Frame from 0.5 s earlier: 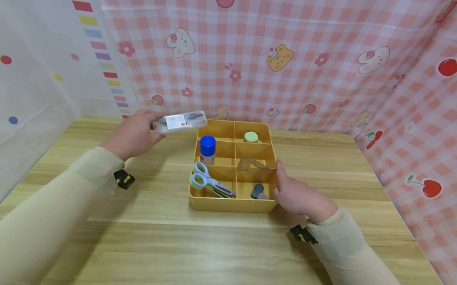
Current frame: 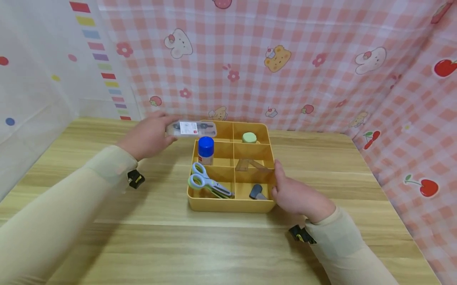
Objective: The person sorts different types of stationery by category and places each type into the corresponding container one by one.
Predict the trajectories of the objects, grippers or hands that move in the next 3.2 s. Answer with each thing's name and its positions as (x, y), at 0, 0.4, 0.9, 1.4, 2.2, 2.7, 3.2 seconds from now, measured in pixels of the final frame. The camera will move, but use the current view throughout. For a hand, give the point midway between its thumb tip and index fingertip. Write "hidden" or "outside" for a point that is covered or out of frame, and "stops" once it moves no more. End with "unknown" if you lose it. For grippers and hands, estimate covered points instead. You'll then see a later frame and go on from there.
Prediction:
clear plastic compass case: (191, 128) (198, 131) (201, 130) (199, 127) (206, 129) (207, 129) hidden
left hand: (181, 129) (190, 128) (196, 126) (202, 123) (213, 125) (214, 124) unknown

